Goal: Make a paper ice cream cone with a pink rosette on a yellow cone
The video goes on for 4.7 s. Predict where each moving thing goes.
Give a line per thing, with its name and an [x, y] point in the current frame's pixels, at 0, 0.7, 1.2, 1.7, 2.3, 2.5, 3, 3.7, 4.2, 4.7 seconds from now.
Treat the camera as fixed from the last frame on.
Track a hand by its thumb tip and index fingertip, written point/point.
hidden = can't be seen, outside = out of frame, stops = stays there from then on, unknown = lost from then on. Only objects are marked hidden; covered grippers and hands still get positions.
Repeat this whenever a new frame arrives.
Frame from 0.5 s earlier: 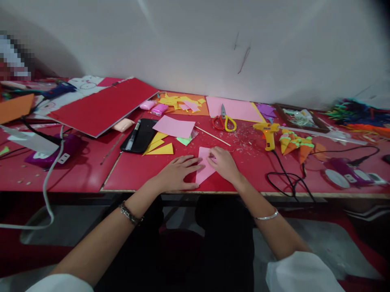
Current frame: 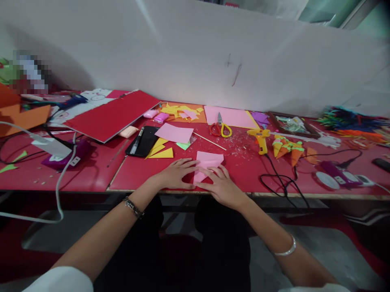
folded pink paper: [207, 165] [207, 166] [207, 167] [196, 174] stops
left hand: [195, 189]/[201, 168] [195, 188]/[203, 169] [205, 197]/[209, 172] [193, 193]/[199, 186] [187, 187]/[191, 182] [188, 181]/[185, 180] [186, 177]/[179, 177] [190, 194]/[198, 181] [168, 195]/[182, 180] [163, 193]/[181, 181]
right hand: [209, 189]/[197, 184] [235, 169]/[225, 164] [209, 185]/[207, 175] [206, 193]/[202, 182] [202, 187]/[198, 184] [201, 181]/[201, 181] [202, 175]/[208, 180] [201, 176]/[205, 177] [203, 176]/[204, 169] [212, 184]/[195, 180]

